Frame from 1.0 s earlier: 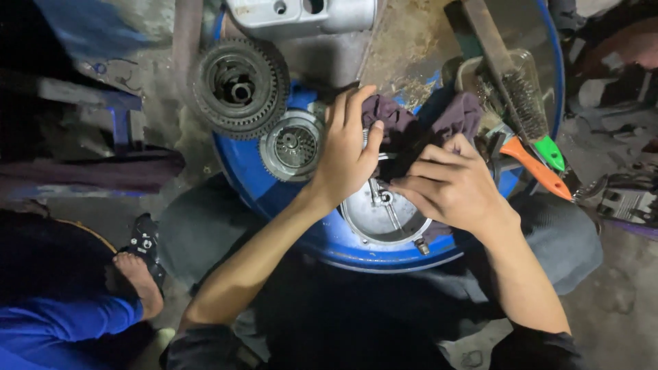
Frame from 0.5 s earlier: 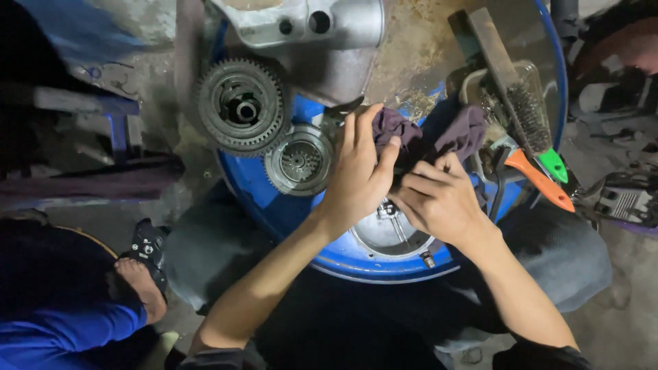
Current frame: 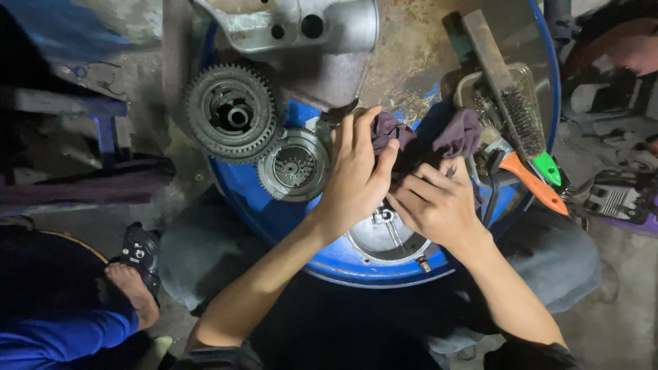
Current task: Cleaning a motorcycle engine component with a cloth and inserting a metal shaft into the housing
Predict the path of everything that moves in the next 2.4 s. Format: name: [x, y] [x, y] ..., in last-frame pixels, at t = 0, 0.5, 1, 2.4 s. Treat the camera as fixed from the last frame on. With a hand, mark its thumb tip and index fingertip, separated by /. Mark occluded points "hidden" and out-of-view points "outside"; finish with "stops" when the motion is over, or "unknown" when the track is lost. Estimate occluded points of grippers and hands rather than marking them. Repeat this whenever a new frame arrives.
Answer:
dark purple cloth: [426, 143] [425, 142] [428, 137] [437, 153]
right hand: [390, 195]/[405, 204] [390, 195]/[404, 205] [391, 190]/[406, 200] [376, 200]/[389, 214]

